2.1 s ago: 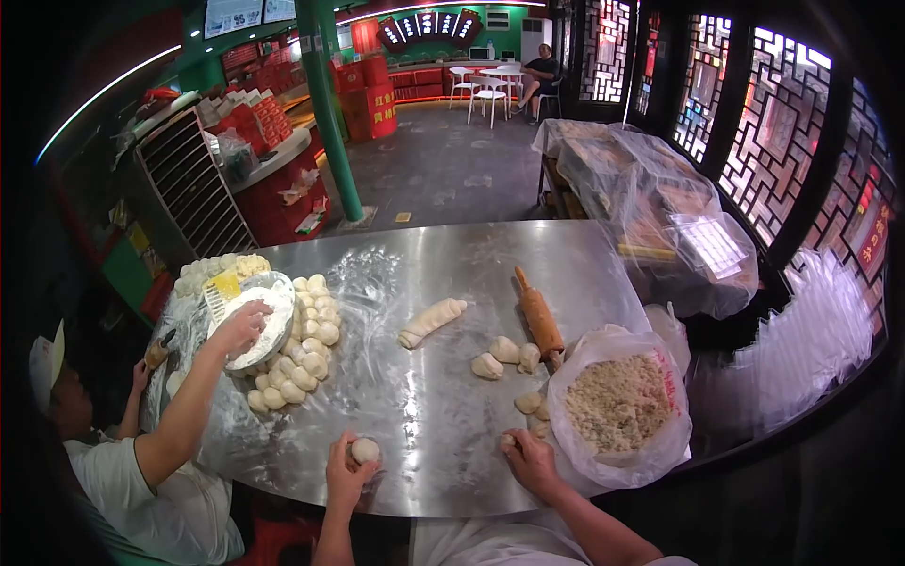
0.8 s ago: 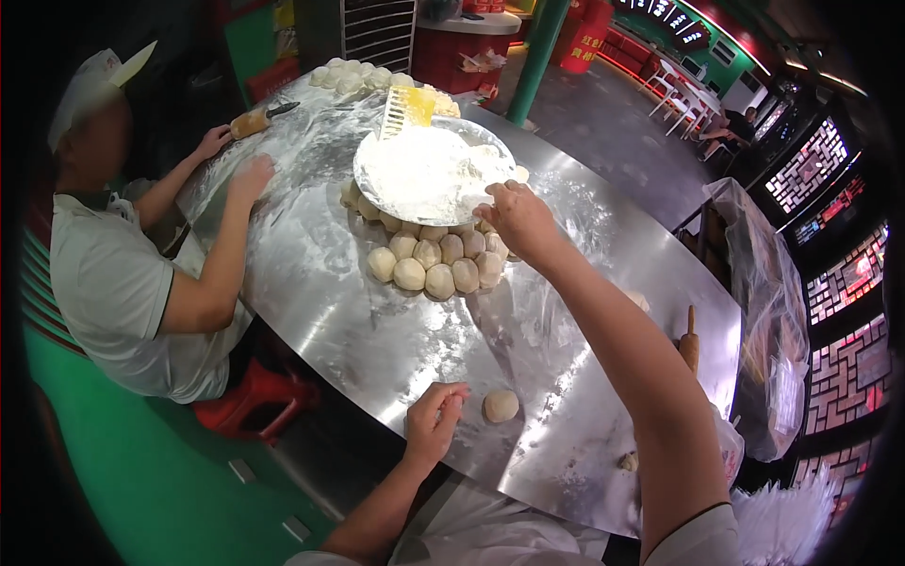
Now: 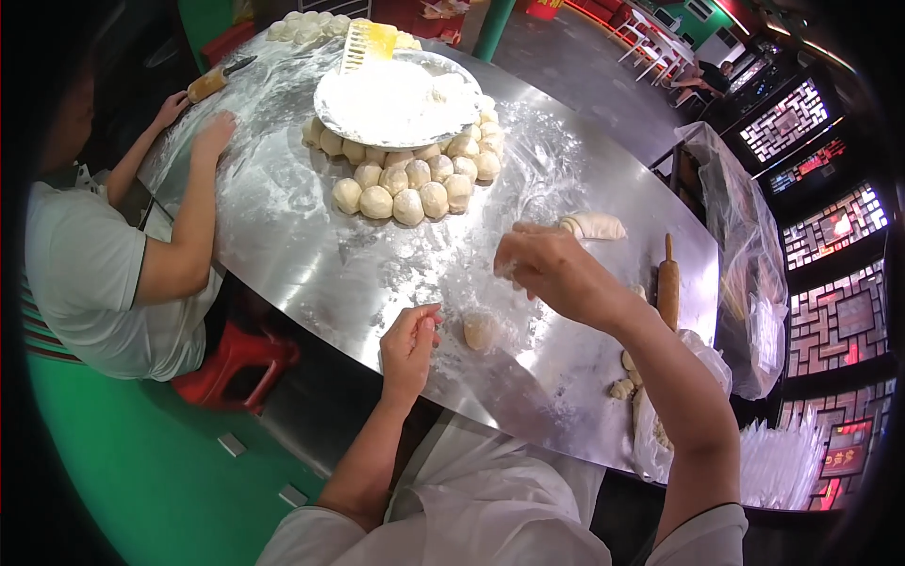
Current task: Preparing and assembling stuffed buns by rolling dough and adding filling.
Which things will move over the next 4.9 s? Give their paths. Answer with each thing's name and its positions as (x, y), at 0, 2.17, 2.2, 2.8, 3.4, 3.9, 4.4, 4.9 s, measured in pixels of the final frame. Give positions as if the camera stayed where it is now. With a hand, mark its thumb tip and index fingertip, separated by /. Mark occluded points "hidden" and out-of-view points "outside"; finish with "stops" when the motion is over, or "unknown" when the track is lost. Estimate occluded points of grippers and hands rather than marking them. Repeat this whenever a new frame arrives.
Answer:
rolled white dough: (593, 226) (555, 232) (548, 231) (568, 367) (584, 340) (579, 358) (557, 347) (569, 348)
left hand: (430, 320)/(437, 308) (562, 232)/(558, 210) (558, 229)/(550, 212) (559, 384)/(587, 355) (577, 363)/(571, 339) (596, 325)/(602, 342) (583, 300)/(588, 316) (595, 320)/(598, 335)
right hand: (517, 276)/(509, 273) (588, 335)/(607, 310) (589, 342)/(608, 317) (588, 376)/(609, 345) (597, 365)/(609, 336) (600, 349)/(607, 339) (559, 361)/(577, 328) (605, 315)/(620, 304)

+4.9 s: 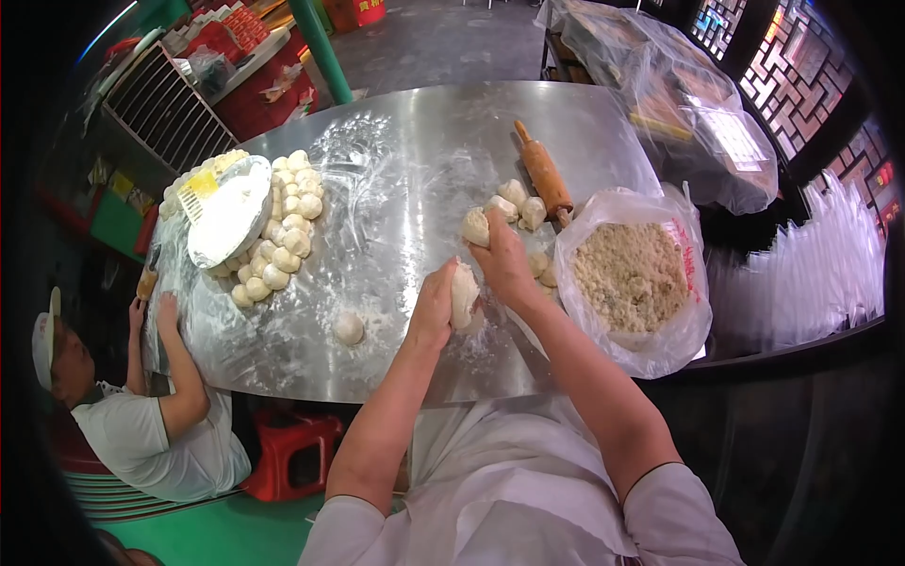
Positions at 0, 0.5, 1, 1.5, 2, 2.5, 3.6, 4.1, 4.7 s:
rolled white dough: (462, 296) (467, 293) (429, 283) (443, 316) (449, 325) (455, 333) (593, 272) (597, 266) (601, 278)
torn white dough piece: (477, 226) (478, 198) stops
left hand: (451, 260)/(474, 268) (445, 251)/(482, 270) (415, 255)/(440, 262) (445, 325)/(450, 299) (505, 319)/(504, 278) (467, 339)/(455, 319) (603, 268)/(608, 269) (621, 271)/(606, 266) (607, 264)/(610, 255)
right hand: (465, 247)/(478, 227) (457, 279)/(480, 259) (482, 243)/(500, 211) (506, 310)/(509, 291) (523, 327)/(532, 317) (514, 335)/(514, 321) (605, 288)/(614, 280) (614, 292)/(624, 272) (608, 312)/(624, 264)

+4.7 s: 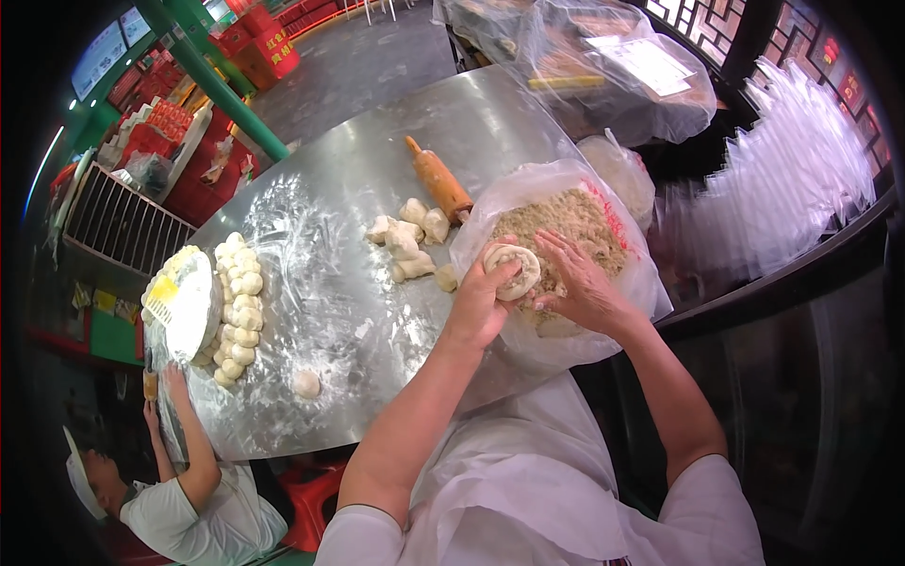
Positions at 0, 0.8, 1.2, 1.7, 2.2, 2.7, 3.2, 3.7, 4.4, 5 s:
rolled white dough: (513, 270) (511, 277) (513, 271) (527, 273) (526, 290) (535, 286) (477, 286) (399, 358) (275, 385) (280, 388)
small dough scrap: hidden hidden hidden hidden hidden hidden hidden hidden (487, 330) (497, 311)
left hand: (513, 255)/(518, 243) (514, 262)/(516, 250) (536, 271)/(532, 257) (528, 262)/(539, 256) (520, 274)/(534, 268) (523, 248)/(561, 269) (449, 256)/(505, 233) (394, 295)/(446, 316) (272, 365)/(283, 374) (390, 304)/(380, 277)
right hand: (537, 301)/(538, 246) (557, 302)/(553, 287) (537, 288)/(538, 274) (518, 298)/(523, 247) (533, 283)/(525, 264) (537, 275)/(548, 265) (495, 246)/(490, 222) (412, 328)/(421, 320) (483, 327)/(486, 324) (496, 320)/(495, 306)

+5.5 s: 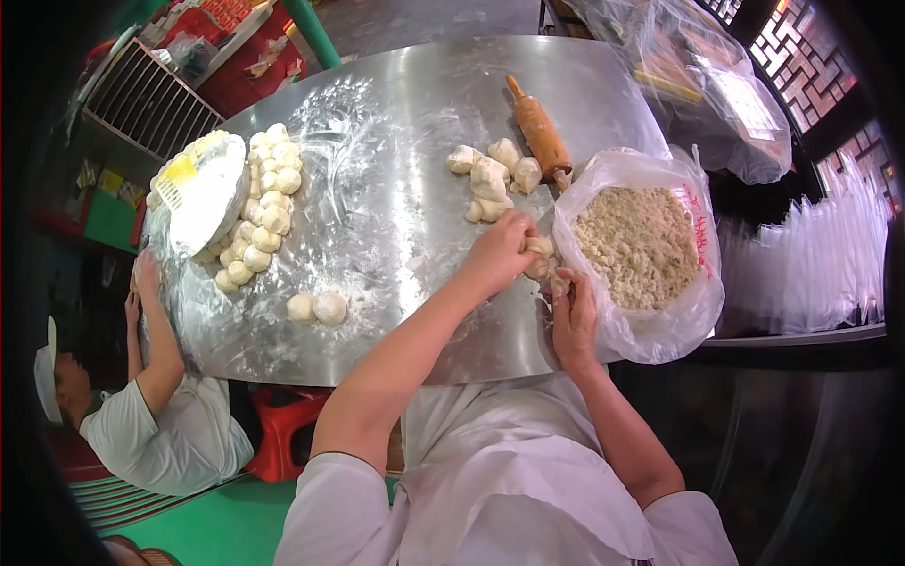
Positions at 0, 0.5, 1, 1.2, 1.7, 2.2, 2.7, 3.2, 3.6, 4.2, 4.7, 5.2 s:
beige dough round: (537, 248) (470, 314) (454, 319) (460, 320) (465, 323) (448, 303) (451, 298) (448, 261) (476, 268) (605, 249) (615, 227) (607, 242)
left hand: (535, 260)/(533, 239) (471, 325)/(469, 308) (441, 317)/(447, 296) (452, 270)/(451, 244) (493, 290)/(485, 246) (453, 296)/(454, 279) (459, 288)/(459, 275) (421, 267)/(437, 241) (434, 236)/(487, 240) (612, 244)/(617, 235) (632, 226)/(618, 224) (614, 240)/(614, 223)
right hand: (559, 290)/(560, 274) (499, 322)/(501, 308) (465, 320)/(467, 308) (486, 296)/(487, 289) (545, 273)/(546, 260) (500, 312)/(502, 292) (530, 283)/(523, 265) (482, 321)/(480, 284) (644, 249)/(662, 230) (593, 269)/(597, 268) (622, 264)/(629, 235) (640, 270)/(642, 240)

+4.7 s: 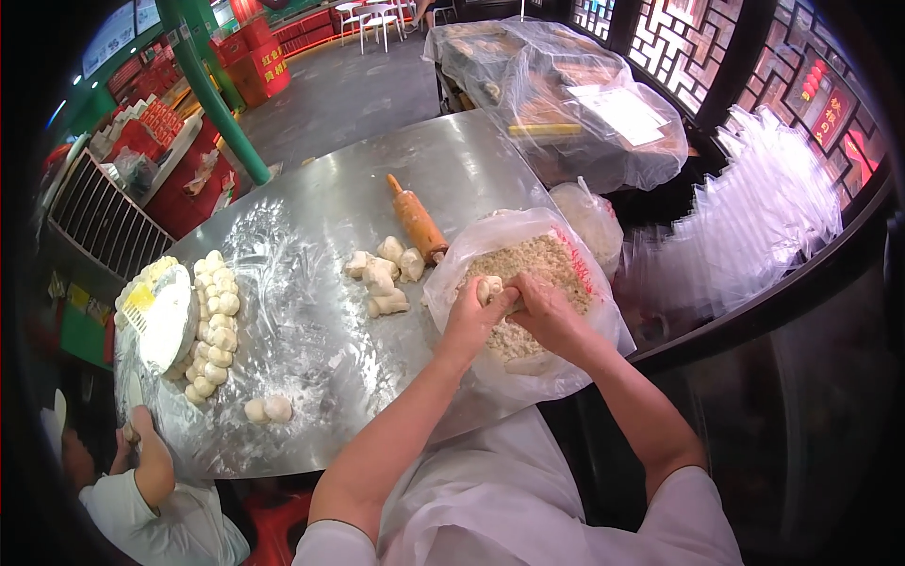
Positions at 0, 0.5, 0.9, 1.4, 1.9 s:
beige dough round: (489, 290) (484, 306) (497, 299) (495, 323) (483, 329)
left hand: (504, 284)/(501, 284) (493, 301)/(491, 286) (490, 286)/(506, 280) (500, 315)/(507, 306) (463, 307)/(497, 310)
right hand: (512, 318)/(510, 292) (535, 318)/(529, 290) (490, 325)/(497, 273) (497, 319)/(488, 300) (481, 329)/(486, 310)

